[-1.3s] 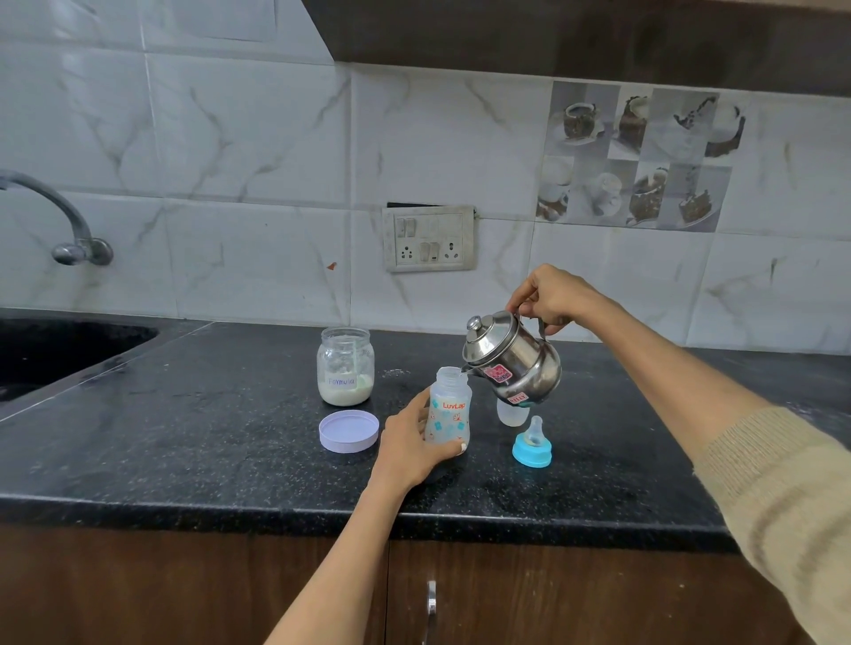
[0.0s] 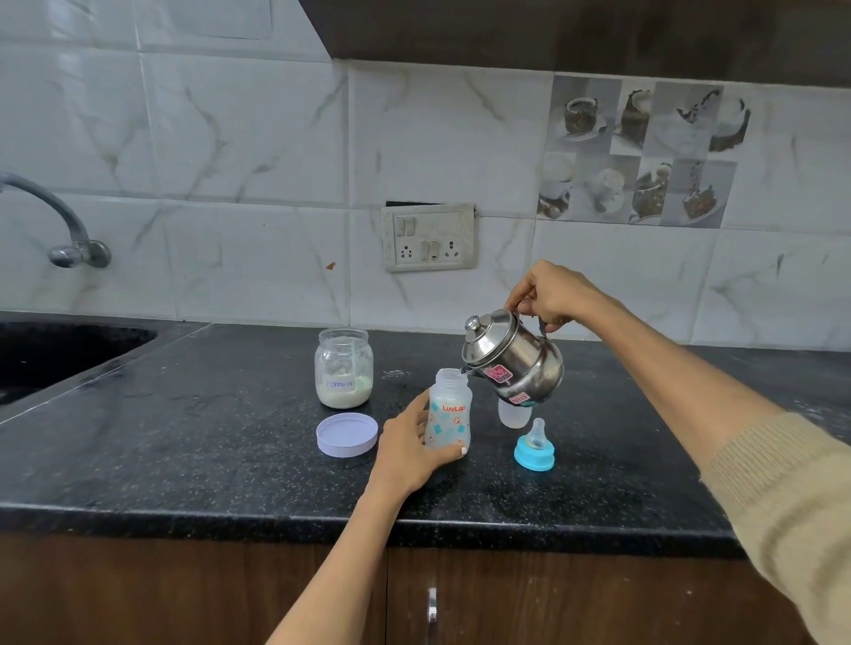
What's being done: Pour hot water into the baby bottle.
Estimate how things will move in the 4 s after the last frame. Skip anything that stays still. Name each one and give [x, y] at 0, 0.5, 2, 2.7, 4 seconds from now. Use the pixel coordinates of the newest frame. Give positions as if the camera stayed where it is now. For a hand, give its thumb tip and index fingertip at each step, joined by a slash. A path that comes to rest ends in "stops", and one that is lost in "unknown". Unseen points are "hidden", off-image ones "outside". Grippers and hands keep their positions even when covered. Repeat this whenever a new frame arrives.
small steel kettle with pink stickers: [513, 359] [513, 359] [510, 357] [509, 356] [493, 365]
right hand: [541, 309]/[507, 313] [529, 307]/[505, 312] [530, 306]/[505, 311] [532, 305]/[505, 311] [531, 325]/[516, 324]

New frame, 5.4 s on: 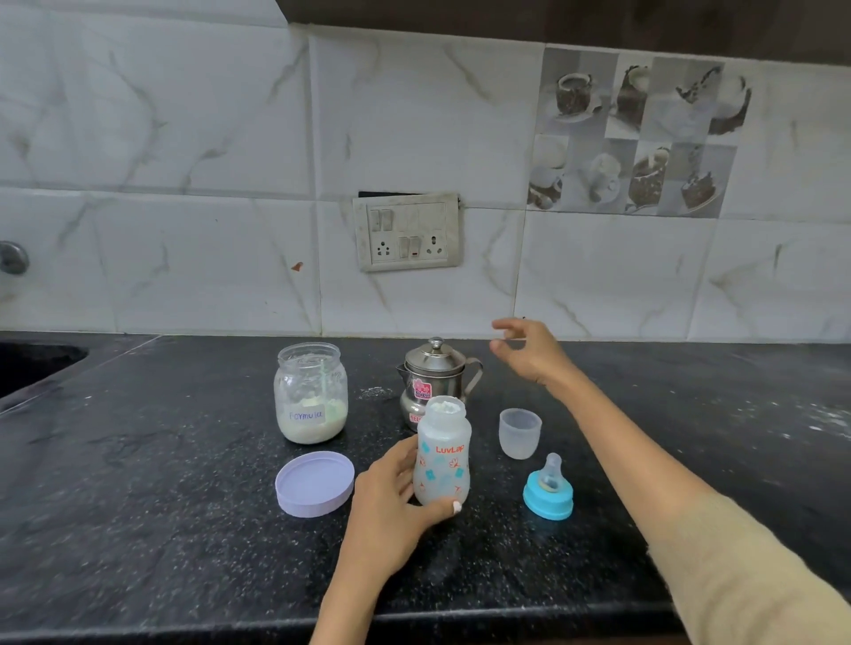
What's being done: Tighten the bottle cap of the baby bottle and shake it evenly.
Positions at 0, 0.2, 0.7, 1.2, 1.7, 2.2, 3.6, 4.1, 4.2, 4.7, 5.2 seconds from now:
blue screw ring with nipple: [548, 493] [548, 493] [543, 488] [458, 379] [448, 412] [447, 415] [442, 403] [446, 406] stops
clear plastic bottle cap: [520, 434] [520, 434] [520, 434] [520, 434] [520, 434] [520, 434] [520, 434] [520, 434] [520, 434] [520, 434] [524, 397]
left hand: [458, 512]/[430, 436] [459, 507]/[425, 435] [462, 501]/[430, 443] [467, 486]/[431, 443] stops
right hand: [492, 341]/[491, 323] [510, 376]/[507, 359] [516, 511]/[529, 452] [460, 393]/[427, 362] [421, 422]/[428, 395] [441, 423]/[429, 391] [413, 411]/[445, 404] [433, 430]/[449, 406] [420, 424]/[440, 404] [480, 416]/[494, 380] [491, 413]/[526, 379]

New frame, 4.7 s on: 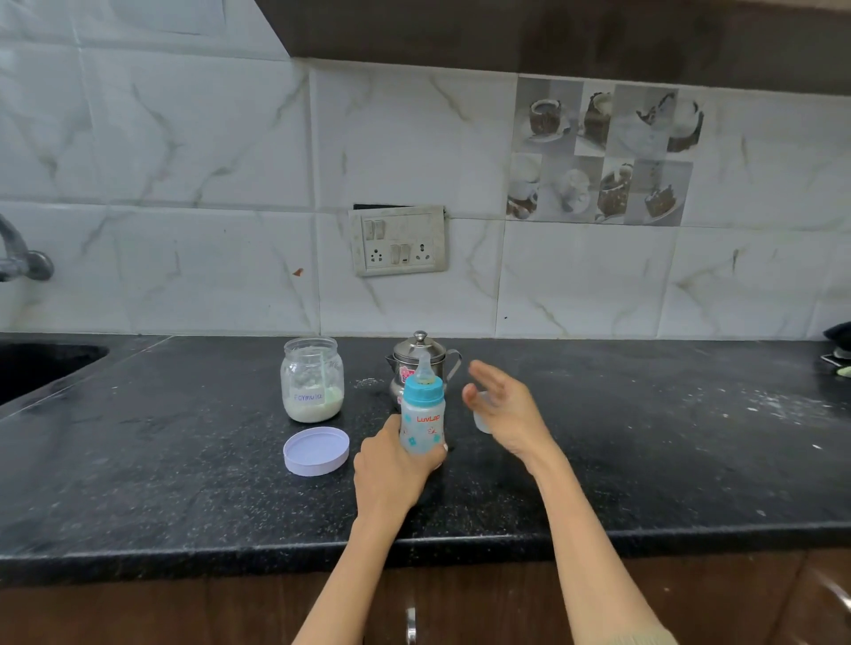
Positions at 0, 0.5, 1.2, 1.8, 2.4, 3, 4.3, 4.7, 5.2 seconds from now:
printed baby bottle: [423, 424] [423, 425] [423, 427] [423, 428] [410, 415] [437, 386] [425, 401] [434, 408] [433, 410]
blue screw ring with nipple: [423, 387] [424, 388] [423, 390] [420, 392] [412, 388] [436, 338] [425, 351] [431, 358] [433, 361]
clear plastic bottle cap: [481, 416] [492, 377] [420, 368] [413, 383] [417, 363] [431, 319] [423, 335] [429, 343] [430, 345]
left hand: [444, 443]/[411, 423] [445, 445]/[409, 418] [446, 444]/[411, 422] [443, 443]/[409, 418] [410, 445]/[404, 440] [461, 472]/[365, 406] [459, 472]/[375, 409] stops
right hand: [451, 389]/[467, 365] [464, 391]/[494, 363] [433, 379]/[403, 366] [439, 408]/[399, 386] [390, 421]/[391, 356] [411, 361]/[428, 292] [401, 365]/[422, 306] [407, 373]/[429, 318] [408, 367]/[436, 318]

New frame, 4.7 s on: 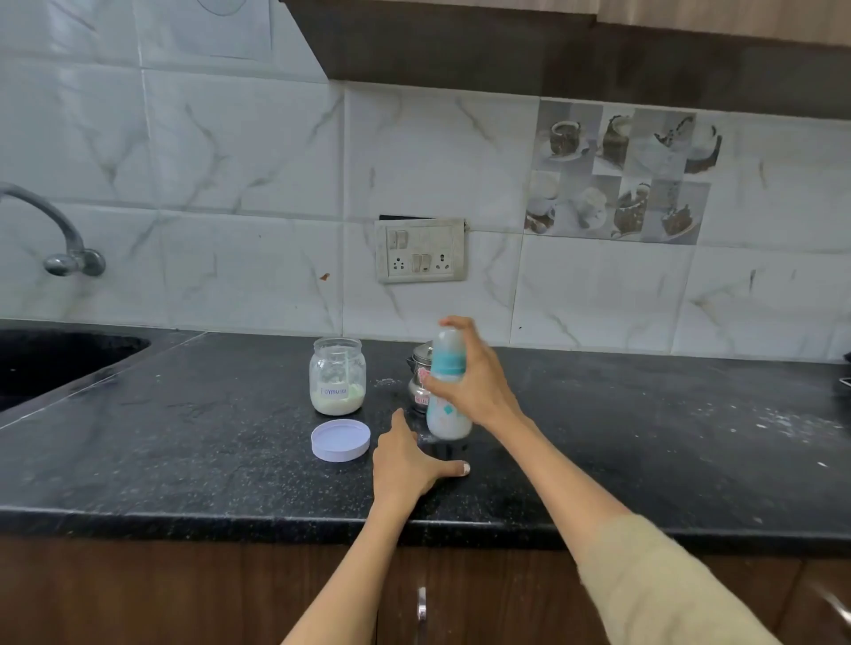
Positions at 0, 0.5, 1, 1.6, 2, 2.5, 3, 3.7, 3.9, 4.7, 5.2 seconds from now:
printed baby bottle: [449, 406] [448, 408] [446, 413] [443, 395] [442, 402] [445, 391] [435, 419] [449, 385] [449, 371] [448, 418] [443, 416]
blue screw ring with nipple: [448, 360] [450, 363] [446, 370] [459, 356] [455, 358] [465, 350] [447, 376] [468, 343] [457, 323] [450, 378] [444, 375]
clear plastic bottle cap: [449, 343] [451, 346] [446, 352] [468, 342] [463, 342] [471, 338] [449, 361] [474, 327] [460, 303] [451, 360] [446, 355]
left hand: [471, 464]/[395, 407] [471, 465]/[398, 407] [471, 466]/[398, 408] [470, 467]/[401, 410] [472, 468]/[402, 410] [471, 468]/[404, 412] [467, 446]/[429, 416] [470, 459]/[408, 411] [474, 467]/[398, 409] [469, 474]/[411, 417] [468, 473]/[417, 420]
right hand: [425, 373]/[448, 323] [426, 367]/[454, 324] [424, 374]/[446, 330] [430, 366]/[454, 324] [429, 363]/[455, 323] [435, 353]/[460, 318] [419, 382]/[440, 344] [443, 378]/[448, 360] [436, 365]/[443, 341] [433, 415]/[445, 386] [429, 408]/[440, 386]

